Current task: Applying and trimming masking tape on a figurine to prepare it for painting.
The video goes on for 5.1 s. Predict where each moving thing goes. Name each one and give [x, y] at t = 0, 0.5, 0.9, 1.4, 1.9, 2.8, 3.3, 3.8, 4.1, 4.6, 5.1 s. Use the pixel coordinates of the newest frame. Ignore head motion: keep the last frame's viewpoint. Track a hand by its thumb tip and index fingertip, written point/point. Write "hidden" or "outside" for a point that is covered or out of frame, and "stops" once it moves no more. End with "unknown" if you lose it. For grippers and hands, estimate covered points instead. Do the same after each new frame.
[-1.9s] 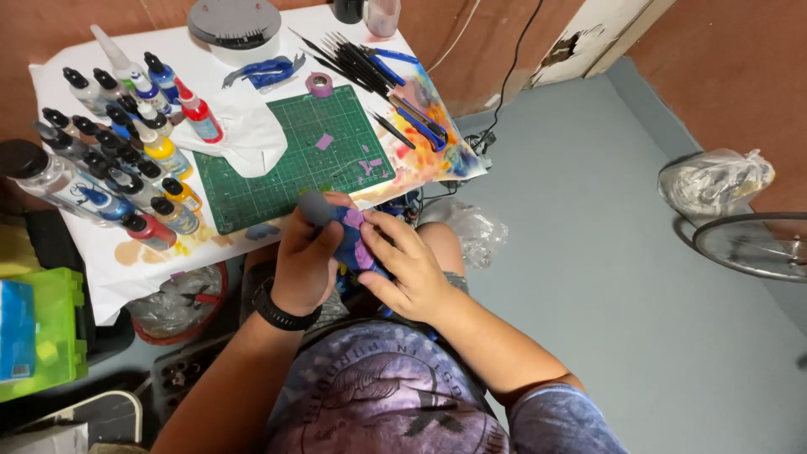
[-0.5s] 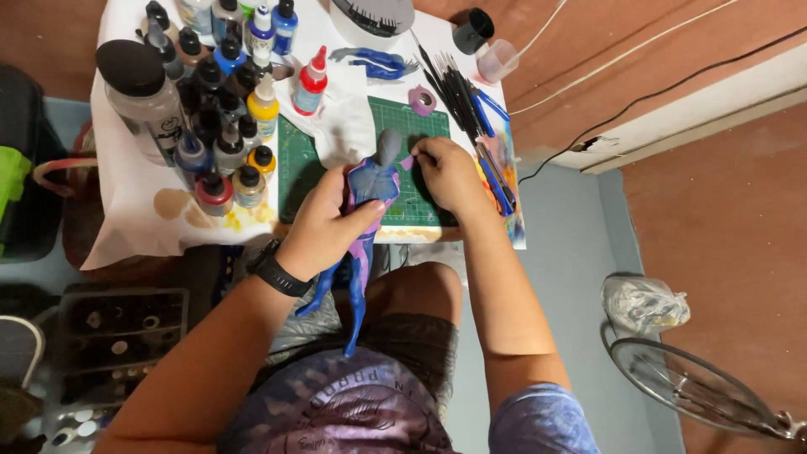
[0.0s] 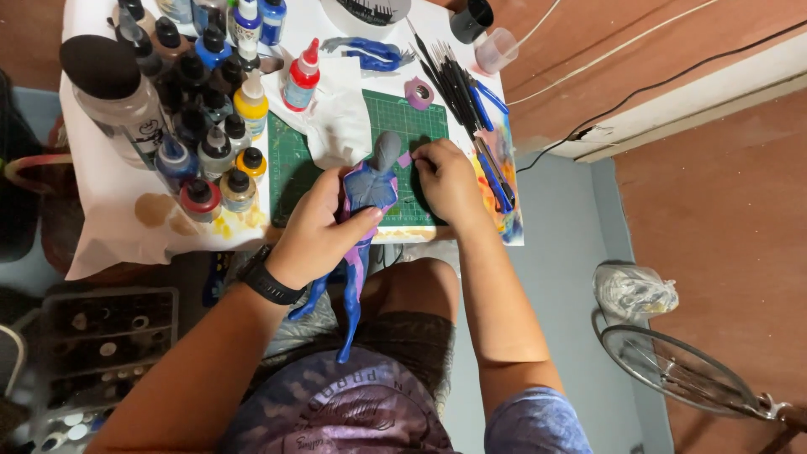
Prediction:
blue and grey figurine: [362, 223] [362, 224] [362, 225] [363, 224] [361, 224] [360, 225] [357, 228] [396, 279] [441, 323] [465, 345] [482, 357]
small strip of purple masking tape: [407, 160] [407, 160] [407, 160] [407, 160] [407, 160] [404, 160] [420, 161] [467, 242] [512, 332] [497, 343] [493, 357]
left hand: [374, 213]/[363, 176] [373, 214]/[366, 178] [373, 214]/[365, 176] [376, 215]/[367, 177] [374, 214]/[364, 175] [375, 217]/[367, 176] [364, 214]/[356, 163] [405, 291]/[392, 218] [444, 344]/[440, 296] [472, 357]/[468, 320] [485, 363]/[490, 329]
right hand: [419, 162]/[415, 158] [420, 162]/[416, 160] [417, 161]/[415, 160] [416, 160]/[413, 159] [416, 160]/[417, 156] [414, 156]/[417, 156] [432, 158]/[431, 159] [480, 252]/[466, 246] [513, 333]/[511, 332] [501, 347]/[497, 350] [505, 371]/[497, 366]

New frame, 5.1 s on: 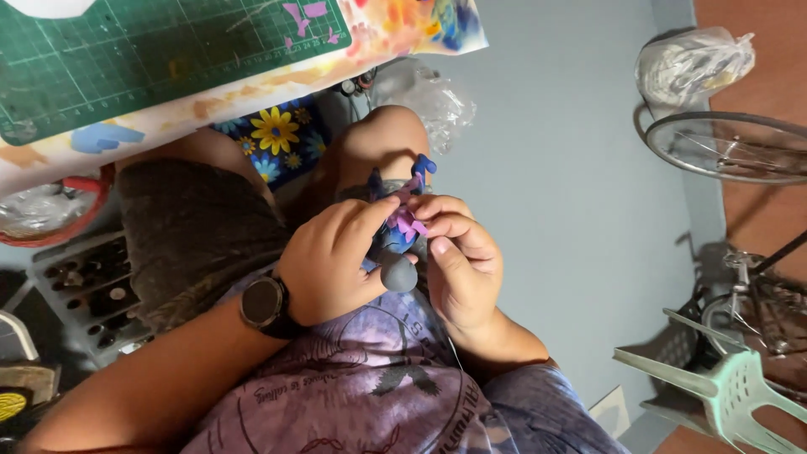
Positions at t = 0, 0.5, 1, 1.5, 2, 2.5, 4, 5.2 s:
blue and grey figurine: [398, 232] [401, 231] [407, 228] [403, 198] [401, 232] [408, 230] [407, 241] [381, 249]
small strip of purple masking tape: [417, 227] [415, 227] [421, 220] [445, 193] [447, 173] [498, 221] [458, 233] [427, 252]
left hand: [408, 238]/[399, 193] [413, 240]/[398, 195] [410, 234]/[413, 193] [397, 204]/[398, 160] [425, 255]/[425, 201] [404, 230]/[438, 223] [444, 279]/[444, 217] [400, 267]/[439, 224]
right hand: [437, 241]/[428, 236] [431, 239]/[422, 238] [423, 237]/[430, 230] [439, 217]/[452, 197] [460, 217]/[453, 183] [440, 346]/[506, 220] [467, 234]/[470, 236] [433, 248]/[435, 257]

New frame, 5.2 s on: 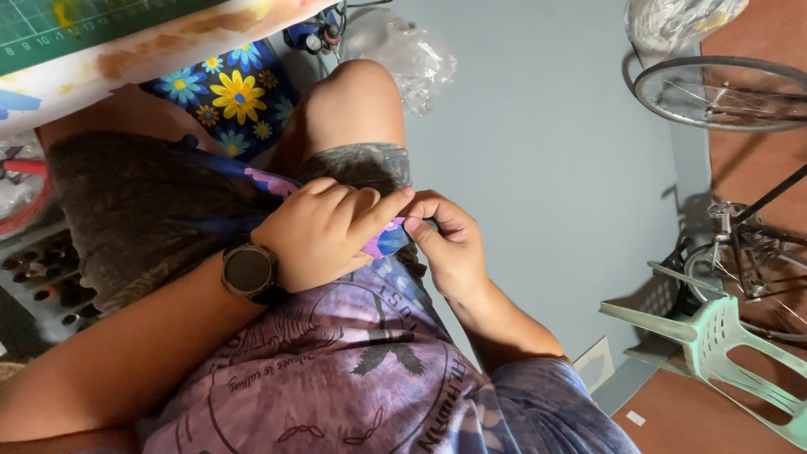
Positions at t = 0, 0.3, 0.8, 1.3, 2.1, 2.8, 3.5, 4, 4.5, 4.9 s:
blue and grey figurine: [347, 221] [347, 221] [358, 226] [362, 239] [363, 246] [327, 125] [389, 175] [400, 172] stops
small strip of purple masking tape: [398, 221] [397, 221] [413, 214] [410, 239] [406, 239] [422, 137] [436, 166] [438, 177] hidden hidden
left hand: [371, 239]/[407, 190] [372, 241]/[407, 191] [380, 258]/[395, 199] [376, 290]/[389, 236] [378, 292]/[388, 241] [308, 86]/[337, 52] [401, 166]/[402, 109] [429, 182]/[424, 128] [432, 183]/[426, 134] [431, 184]/[429, 135]
right hand: [405, 217]/[407, 226] [404, 217]/[406, 227] [419, 210]/[422, 219] [414, 240]/[422, 239] [408, 240]/[413, 233] [441, 139]/[473, 114] [450, 156]/[475, 106] [458, 169]/[483, 136] [463, 170]/[479, 138] [461, 172]/[474, 137]

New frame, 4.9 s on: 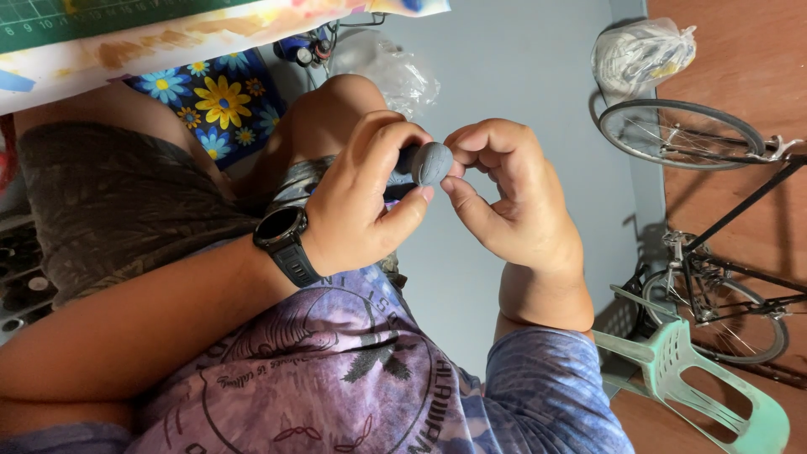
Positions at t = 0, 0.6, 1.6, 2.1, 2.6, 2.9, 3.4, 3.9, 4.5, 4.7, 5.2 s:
blue and grey figurine: [401, 175] [394, 187] [392, 208] [393, 210] [390, 209] [386, 207] [390, 211] [382, 243] [378, 242] [374, 243] [367, 264]
small strip of purple masking tape: hidden hidden hidden hidden hidden hidden hidden [413, 247] [403, 256] [399, 259] [391, 265]
left hand: [424, 190]/[424, 143] [413, 190]/[417, 161] [401, 210]/[409, 184] [391, 216]/[411, 184] [399, 222]/[409, 186] [399, 209]/[406, 186] [417, 222]/[406, 190] [403, 238]/[397, 222] [392, 238]/[388, 226] [396, 240]/[387, 223] [383, 277]/[371, 248]
right hand: [453, 180]/[468, 148] [445, 192]/[459, 163] [434, 206]/[458, 187] [435, 204]/[458, 185] [436, 205]/[456, 186] [432, 202]/[453, 184] [433, 206]/[458, 185] [423, 238]/[446, 220] [411, 236]/[436, 225] [404, 236]/[421, 228] [416, 271]/[408, 247]

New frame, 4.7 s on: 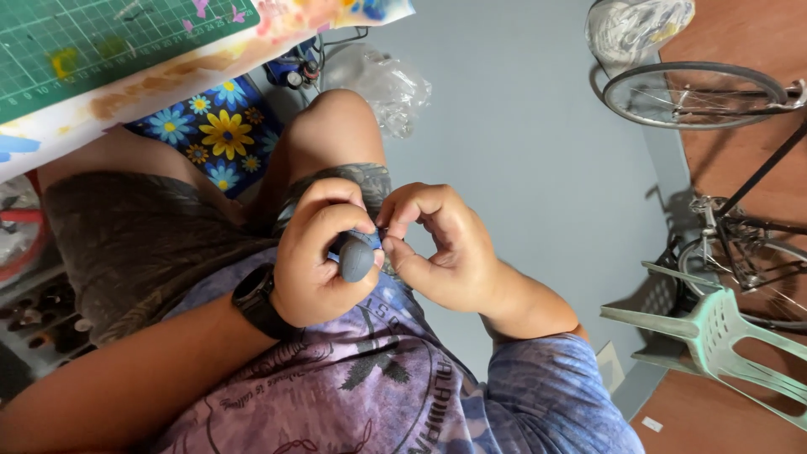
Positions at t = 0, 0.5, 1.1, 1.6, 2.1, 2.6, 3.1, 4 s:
blue and grey figurine: [358, 247] [351, 268] [357, 257] [353, 254] [371, 243] [390, 256] [380, 234] [369, 212]
small strip of purple masking tape: [380, 259] [374, 266] [382, 274] [378, 274] [399, 280] [418, 300] [413, 278] [407, 257]
left hand: [380, 242]/[368, 227] [368, 279]/[354, 253] [382, 289]/[375, 279] [368, 280]/[368, 285] [395, 303]/[379, 294] [427, 348]/[400, 328] [407, 279]/[383, 289] [392, 275]/[379, 278]
right hand: [386, 237]/[398, 227] [398, 268]/[389, 247] [389, 283]/[388, 276] [387, 280]/[389, 282] [411, 304]/[407, 295] [437, 328]/[428, 320] [425, 292]/[423, 295] [415, 260]/[445, 253]

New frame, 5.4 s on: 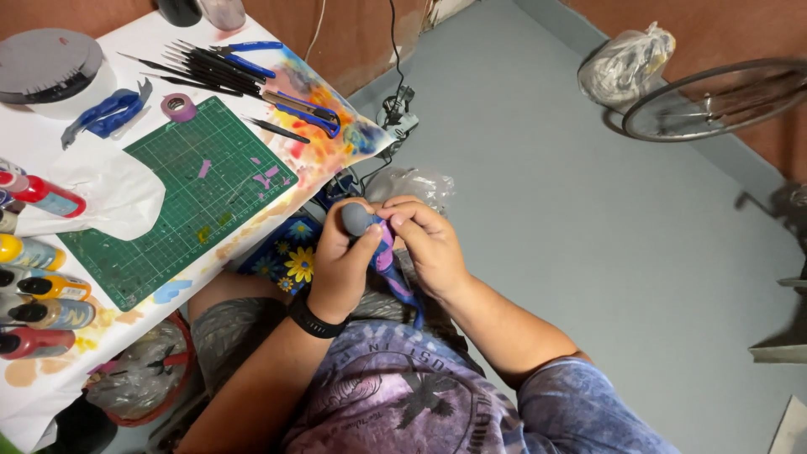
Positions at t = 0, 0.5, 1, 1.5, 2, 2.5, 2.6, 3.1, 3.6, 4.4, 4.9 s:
blue and grey figurine: [380, 247] [383, 250] [390, 247] [391, 239] [385, 237] [372, 230] [371, 230] [373, 228] [347, 221] [344, 234] [341, 234]
left hand: [379, 225]/[371, 213] [382, 231]/[376, 205] [399, 236]/[382, 206] [407, 232]/[373, 195] [393, 229]/[364, 194] [364, 209]/[346, 178] [361, 209]/[344, 177] [366, 212]/[344, 181] [333, 194]/[311, 166] [326, 203]/[315, 165] [333, 204]/[305, 167]
right hand: [391, 218]/[382, 214] [397, 222]/[386, 213] [401, 228]/[399, 218] [415, 211]/[405, 207] [420, 199]/[387, 194] [401, 205]/[393, 195] [395, 206]/[392, 196] [394, 195]/[380, 198] [357, 235]/[355, 206] [350, 258]/[353, 220] [351, 260]/[352, 216]

